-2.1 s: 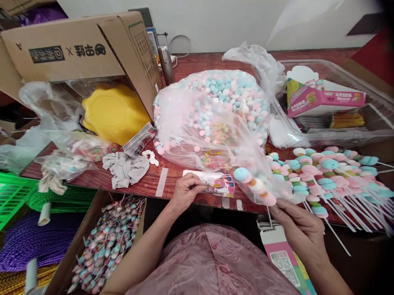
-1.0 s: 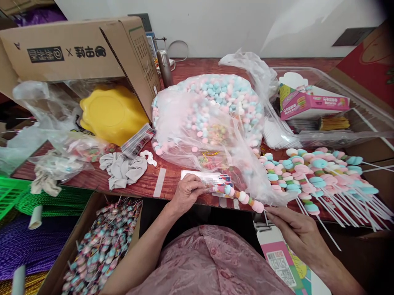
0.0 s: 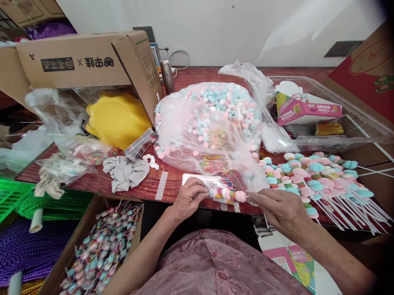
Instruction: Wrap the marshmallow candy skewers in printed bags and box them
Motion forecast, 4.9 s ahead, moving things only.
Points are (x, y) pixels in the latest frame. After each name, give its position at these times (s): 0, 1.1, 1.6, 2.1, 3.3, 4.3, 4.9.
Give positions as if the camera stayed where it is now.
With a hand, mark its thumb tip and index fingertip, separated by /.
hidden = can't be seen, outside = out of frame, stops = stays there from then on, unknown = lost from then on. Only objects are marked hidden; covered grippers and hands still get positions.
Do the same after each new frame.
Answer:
marshmallow candy skewer: (224, 194) (211, 194) (207, 192) (211, 189) (191, 226) (205, 208) (197, 206)
printed clear candy bag: (208, 188) (206, 191) (205, 194) (208, 191) (190, 228) (205, 213) (196, 210)
left hand: (208, 194)/(209, 194) (205, 194)/(203, 194) (222, 215)/(217, 200) (210, 199)/(215, 182) (221, 209)/(215, 206) (203, 190)/(207, 197) (208, 190)/(203, 199)
right hand: (261, 200)/(247, 197) (247, 195)/(240, 201) (226, 174)/(224, 181) (224, 183)/(223, 188) (205, 183)/(209, 192) (208, 188)/(207, 195) unknown

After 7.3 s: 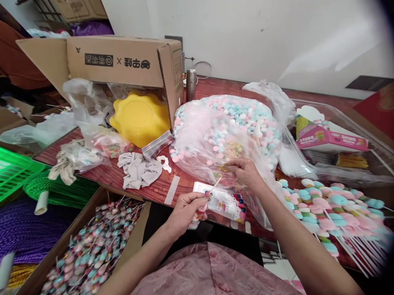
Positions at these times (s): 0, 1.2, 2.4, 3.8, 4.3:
marshmallow candy skewer: (200, 211) (213, 206) (215, 219) (202, 251) (198, 250)
printed clear candy bag: (198, 215) (212, 208) (214, 221) (197, 247) (194, 246)
gold twist tie: (225, 168) (217, 200) (221, 209) (221, 260) hidden
left hand: (208, 199)/(208, 205) (218, 200)/(219, 206) (232, 217)/(219, 228) (207, 276)/(220, 265) (201, 275)/(211, 267)
right hand: (227, 166)/(224, 168) (221, 200)/(209, 191) (226, 218)/(231, 223) (230, 259)/(219, 255) (230, 262)/(210, 256)

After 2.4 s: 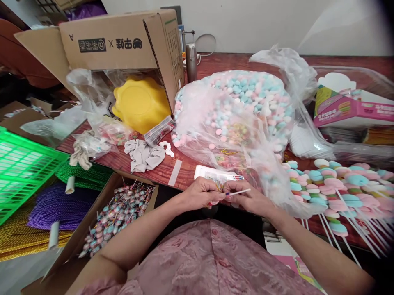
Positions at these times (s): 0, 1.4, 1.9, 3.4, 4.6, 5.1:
marshmallow candy skewer: (214, 197) (196, 222) (193, 221) (190, 224) (211, 160) (215, 161)
printed clear candy bag: (212, 199) (192, 219) (189, 218) (184, 216) (210, 158) (216, 158)
gold twist tie: (220, 188) (213, 230) hidden (199, 239) (216, 182) hidden
left hand: (229, 196)/(217, 205) (198, 242)/(214, 235) (192, 241)/(205, 236) (176, 237)/(201, 238) (225, 164)/(227, 159) (213, 178)/(218, 162)
right hand: (224, 197)/(229, 202) (221, 230)/(213, 227) (221, 232)/(204, 227) (209, 240)/(201, 240) (224, 178)/(220, 185) (221, 181)/(211, 186)

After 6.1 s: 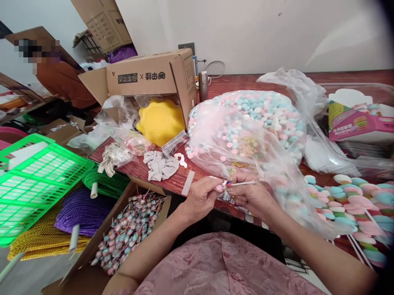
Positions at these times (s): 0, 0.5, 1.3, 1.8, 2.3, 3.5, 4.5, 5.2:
marshmallow candy skewer: (219, 188) (131, 201) hidden hidden hidden hidden hidden hidden
printed clear candy bag: (219, 188) (129, 203) hidden hidden hidden hidden hidden hidden
marshmallow candy skewer: hidden hidden hidden hidden (304, 208) (261, 190) (256, 199) (254, 204)
printed clear candy bag: (227, 191) (227, 191) (227, 191) (231, 188) (231, 190) (229, 188) (232, 191) (234, 204)
left hand: (221, 191)/(226, 186) (140, 202)/(141, 201) (223, 197)/(241, 192) (231, 191)/(234, 194) (231, 191)/(231, 197) (229, 194)/(231, 195) (234, 198)/(233, 200) (257, 222)/(250, 210)
right hand: (225, 189)/(227, 189) (229, 201)/(229, 198) outside/(386, 209) outside/(359, 202) (347, 226)/(341, 222) (294, 204)/(291, 199) (289, 206)/(285, 205) (286, 202)/(285, 208)

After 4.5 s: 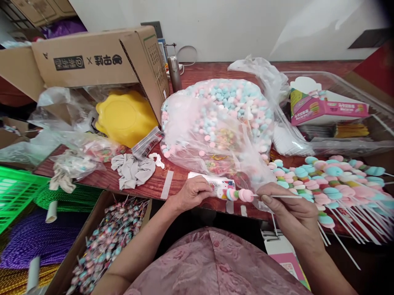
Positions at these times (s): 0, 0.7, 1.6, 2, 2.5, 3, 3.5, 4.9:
marshmallow candy skewer: (234, 194) (233, 199) (222, 205) (221, 206) (219, 201) (220, 206) (224, 203) (226, 205)
printed clear candy bag: (212, 187) (215, 201) (214, 207) (212, 207) (202, 211) (204, 214) (214, 216) (217, 208)
left hand: (215, 195)/(214, 196) (236, 216)/(230, 204) (235, 228)/(226, 207) (228, 221)/(217, 206) (218, 235)/(220, 194) (224, 231)/(224, 190) (237, 239)/(230, 183) (239, 233)/(230, 174)
right hand: (263, 197)/(260, 197) (261, 194)/(260, 201) (240, 194)/(243, 203) (239, 201)/(243, 210) (243, 194)/(241, 194) (236, 189)/(238, 198) (240, 183)/(240, 190) (244, 194)/(242, 200)

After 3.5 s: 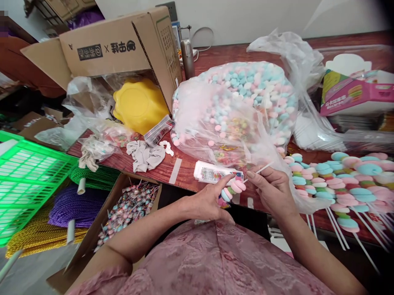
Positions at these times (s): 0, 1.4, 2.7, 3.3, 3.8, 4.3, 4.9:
marshmallow candy skewer: (230, 192) (231, 194) (228, 204) (226, 198) (230, 168) (202, 178) (203, 178)
printed clear candy bag: (219, 203) (222, 196) (218, 213) (216, 199) (207, 160) (182, 161) (184, 167)
left hand: (239, 226)/(238, 173) (242, 221)/(239, 164) (230, 251)/(218, 220) (236, 229)/(224, 208) (221, 190)/(219, 191) (184, 143)/(188, 159) (180, 147)/(185, 164)
right hand: (248, 173)/(248, 181) (252, 184)/(249, 190) (247, 191)/(241, 196) (249, 192)/(244, 196) (262, 177)/(259, 176) (226, 200)/(221, 193) (226, 197)/(222, 194)

